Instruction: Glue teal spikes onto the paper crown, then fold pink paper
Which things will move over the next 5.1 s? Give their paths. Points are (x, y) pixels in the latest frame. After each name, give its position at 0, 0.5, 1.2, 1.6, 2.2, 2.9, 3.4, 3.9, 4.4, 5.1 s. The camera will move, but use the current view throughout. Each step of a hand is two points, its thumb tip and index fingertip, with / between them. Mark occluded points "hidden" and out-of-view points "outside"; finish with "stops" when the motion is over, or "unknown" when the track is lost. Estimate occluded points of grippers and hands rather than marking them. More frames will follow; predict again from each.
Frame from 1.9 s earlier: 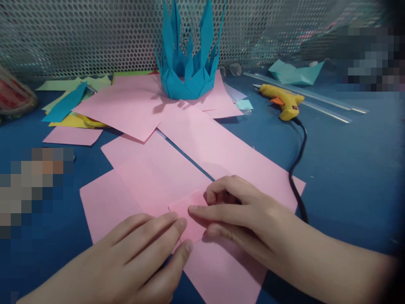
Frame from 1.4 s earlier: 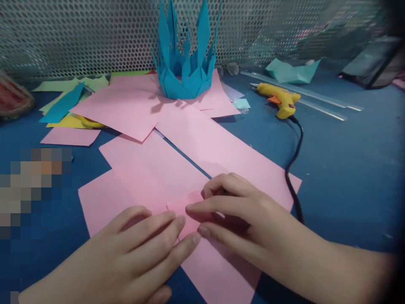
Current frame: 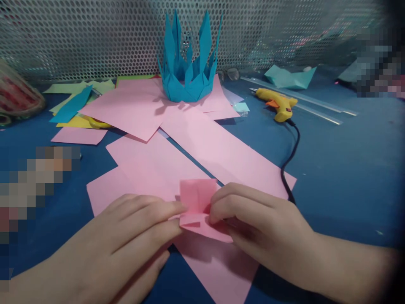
small folded pink paper: (199, 210) (194, 213) (189, 195) stops
left hand: (154, 238)/(188, 226) (155, 245)/(180, 238) (160, 240)/(185, 225) (162, 236)/(184, 220) (167, 235)/(186, 219) (157, 245)/(184, 225) (163, 232)/(179, 226) (163, 242)/(182, 237) (159, 242)/(185, 231) (158, 235)/(190, 223)
right hand: (222, 209)/(211, 229) (207, 230)/(199, 227) (199, 208)/(203, 218) (198, 212)/(193, 204) (197, 213)/(194, 209) (202, 210)/(209, 212) (207, 209)/(208, 215) (214, 202)/(212, 219) (206, 206)/(209, 220) (205, 197)/(214, 217)

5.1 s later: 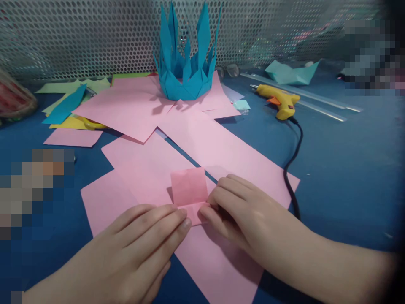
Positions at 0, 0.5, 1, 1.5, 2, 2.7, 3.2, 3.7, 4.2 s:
small folded pink paper: (190, 198) (190, 197) (190, 197) (189, 197) (190, 198) (200, 205) (194, 189) (195, 203) (190, 205)
left hand: (157, 244)/(191, 229) (161, 244)/(199, 227) (173, 256)/(194, 229) (159, 248)/(183, 235) (167, 248)/(181, 236) (161, 263)/(180, 252) (158, 248)/(190, 224) (162, 247)/(183, 205) (160, 252)/(190, 234)
right hand: (206, 201)/(216, 223) (206, 198)/(216, 220) (208, 203)/(210, 219) (207, 222)/(198, 232) (215, 214)/(195, 231) (216, 199)/(198, 206) (226, 207)/(193, 194) (215, 224)/(198, 228) (201, 217)/(189, 220)

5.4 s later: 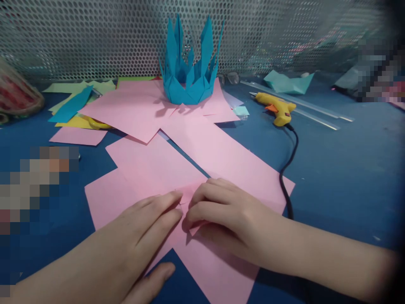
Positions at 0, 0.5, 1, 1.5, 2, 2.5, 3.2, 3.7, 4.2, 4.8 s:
small folded pink paper: (187, 208) (190, 206) (190, 205) (192, 205) (193, 202) (193, 200) (194, 200) (194, 200) (190, 201) (197, 204)
left hand: (163, 250)/(186, 213) (158, 248)/(197, 222) (159, 245)/(199, 228) (158, 245)/(198, 227) (161, 247)/(201, 219) (161, 248)/(204, 222) (160, 251)/(200, 222) (161, 248)/(199, 221) (161, 248)/(198, 220) (157, 247)/(186, 227)
right hand: (191, 223)/(186, 232) (196, 206)/(189, 193) (191, 210)/(186, 211) (194, 205)/(196, 196) (202, 196)/(198, 202) (201, 196)/(201, 204) (209, 195)/(207, 196) (209, 195)/(198, 195) (201, 202)/(183, 183) (219, 188)/(212, 198)

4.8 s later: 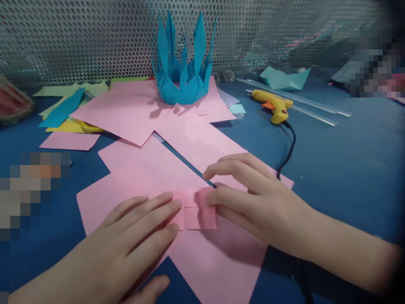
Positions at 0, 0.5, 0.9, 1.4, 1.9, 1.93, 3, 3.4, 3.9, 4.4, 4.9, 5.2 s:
small folded pink paper: (193, 209) (193, 205) (191, 203) (188, 210) (186, 209) (187, 209) (189, 223) stops
left hand: (153, 256)/(182, 234) (153, 252)/(191, 233) (151, 254)/(190, 237) (150, 252)/(186, 237) (155, 254)/(187, 232) (156, 255)/(187, 232) (176, 293)/(188, 250) (175, 287)/(192, 242) (174, 288)/(193, 242) (164, 271)/(191, 250) (167, 278)/(190, 246) (173, 280)/(192, 244)
right hand: (215, 192)/(208, 203) (208, 214)/(216, 210) (208, 203)/(199, 210) (210, 220)/(197, 222) (207, 211)/(201, 217) (208, 211)/(200, 215) (216, 213)/(203, 222) (220, 216)/(208, 224) (221, 219)/(208, 230) (220, 214)/(210, 229) (220, 216)/(222, 234) (220, 215)/(216, 229)

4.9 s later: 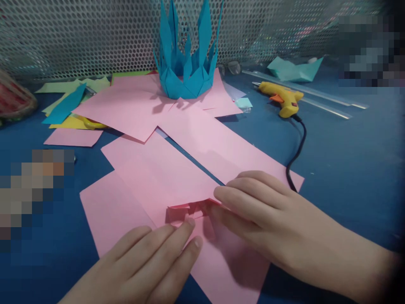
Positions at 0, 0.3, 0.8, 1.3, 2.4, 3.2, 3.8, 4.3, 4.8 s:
left hand: (174, 274)/(196, 243) (179, 277)/(197, 241) (170, 271)/(195, 233) (178, 281)/(196, 231) (170, 277)/(201, 232) (170, 274)/(199, 234) (170, 272)/(199, 233) (174, 266)/(200, 231) (169, 271)/(198, 236)
right hand: (228, 213)/(228, 231) (228, 212)/(222, 226) (225, 212)/(208, 214) (226, 213)/(216, 225) (230, 209)/(214, 221) (220, 216)/(214, 227) (224, 215)/(221, 233) (232, 227)/(211, 224) (233, 225)/(214, 228)

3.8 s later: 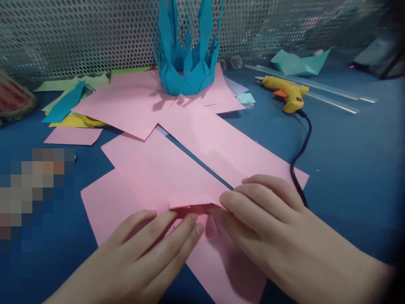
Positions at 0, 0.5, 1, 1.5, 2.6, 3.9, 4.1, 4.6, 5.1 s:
small folded pink paper: (200, 216) (200, 217) (199, 215) (192, 216) (192, 220) stops
left hand: (172, 271)/(201, 231) (175, 264)/(201, 230) (170, 269)/(199, 234) (181, 284)/(193, 233) (172, 253)/(185, 225) (171, 251)/(182, 225) (171, 247)/(182, 224) (169, 253)/(180, 229) (171, 254)/(182, 228)
right hand: (225, 214)/(223, 231) (234, 225)/(212, 222) (234, 224)/(216, 226) (232, 241)/(203, 232) (203, 243)/(195, 220) (215, 238)/(196, 227) (224, 249)/(193, 224) (214, 234)/(197, 226) (214, 236)/(198, 226)

